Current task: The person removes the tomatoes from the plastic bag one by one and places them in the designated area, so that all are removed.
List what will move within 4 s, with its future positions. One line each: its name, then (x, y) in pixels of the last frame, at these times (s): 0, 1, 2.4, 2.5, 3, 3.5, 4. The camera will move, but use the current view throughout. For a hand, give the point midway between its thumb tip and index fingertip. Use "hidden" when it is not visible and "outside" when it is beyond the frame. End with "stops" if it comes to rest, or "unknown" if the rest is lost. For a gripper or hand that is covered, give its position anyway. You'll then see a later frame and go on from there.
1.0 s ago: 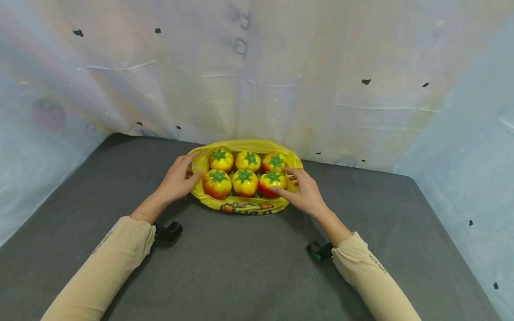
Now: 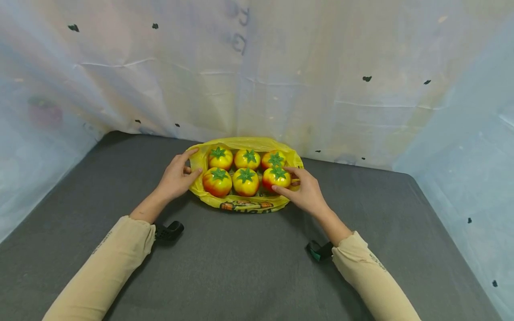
yellow-red tomato: (276, 179) (305, 159) (318, 167) stops
right hand: (275, 178) (305, 159) (318, 166) (319, 166) (312, 153) (276, 149) (268, 158)

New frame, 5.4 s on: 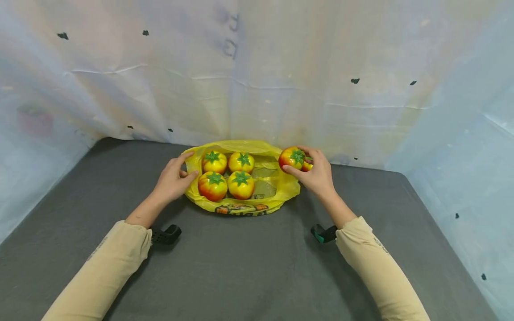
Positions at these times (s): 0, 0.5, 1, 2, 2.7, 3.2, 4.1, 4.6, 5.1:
yellow-red tomato: (292, 160) (306, 160) (323, 160) (341, 168) (339, 172) stops
right hand: (288, 157) (301, 158) (319, 157) (340, 164) (340, 168) (340, 167) (322, 162) (302, 163) (282, 165)

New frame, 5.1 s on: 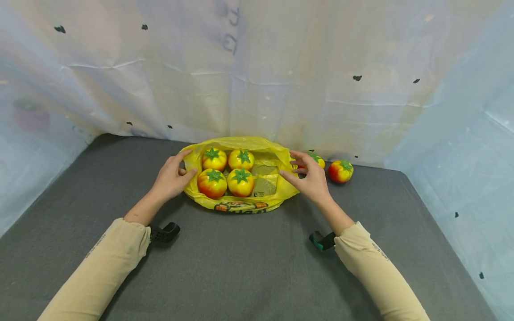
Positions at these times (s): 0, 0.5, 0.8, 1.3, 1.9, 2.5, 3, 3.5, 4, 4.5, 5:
yellow-red tomato: (241, 183) (241, 183) (241, 183) (241, 182) (243, 181) (256, 175) (268, 170) (283, 168) (296, 172) (309, 175) (325, 182)
right hand: (283, 163) (265, 169) (251, 177) (241, 181) (243, 181) (257, 176) (270, 170) (286, 168) (298, 172) (312, 175) (327, 182)

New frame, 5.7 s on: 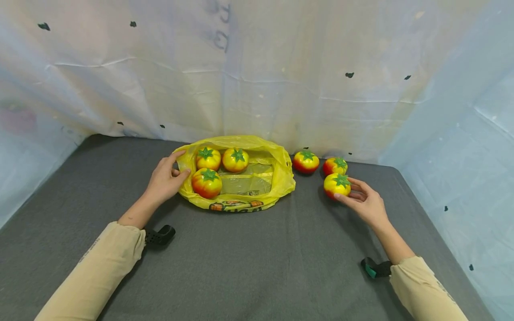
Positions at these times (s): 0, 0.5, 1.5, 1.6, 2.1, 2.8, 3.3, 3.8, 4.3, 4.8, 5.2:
yellow-red tomato: (337, 186) (347, 187) (363, 182) (363, 181) (364, 175) stops
right hand: (340, 186) (351, 186) (366, 180) (367, 179) (370, 173) (369, 173) (358, 170) (334, 165) (314, 161) (290, 160) (274, 160)

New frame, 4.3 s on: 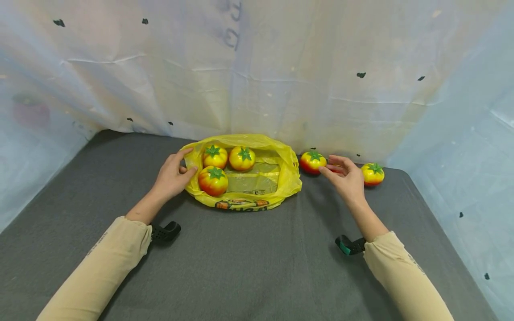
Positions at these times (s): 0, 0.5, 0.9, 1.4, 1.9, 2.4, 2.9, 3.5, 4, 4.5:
yellow-red tomato: (242, 159) (242, 159) (242, 159) (242, 159) (242, 158) (242, 158) (243, 161) (249, 163) (258, 169) (274, 171)
right hand: (322, 162) (297, 160) (280, 159) (262, 158) (245, 155) (241, 155) (243, 158) (249, 162) (259, 168) (276, 170)

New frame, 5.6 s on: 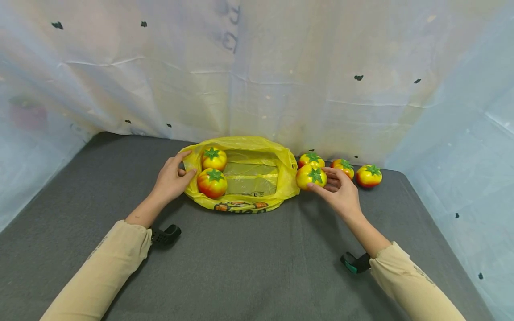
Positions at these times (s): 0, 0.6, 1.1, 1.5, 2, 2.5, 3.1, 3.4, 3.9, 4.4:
yellow-red tomato: (311, 177) (313, 187) stops
right hand: (313, 176) (315, 185) (315, 182) (300, 164) (270, 160) (244, 169) (224, 177) (216, 180) stops

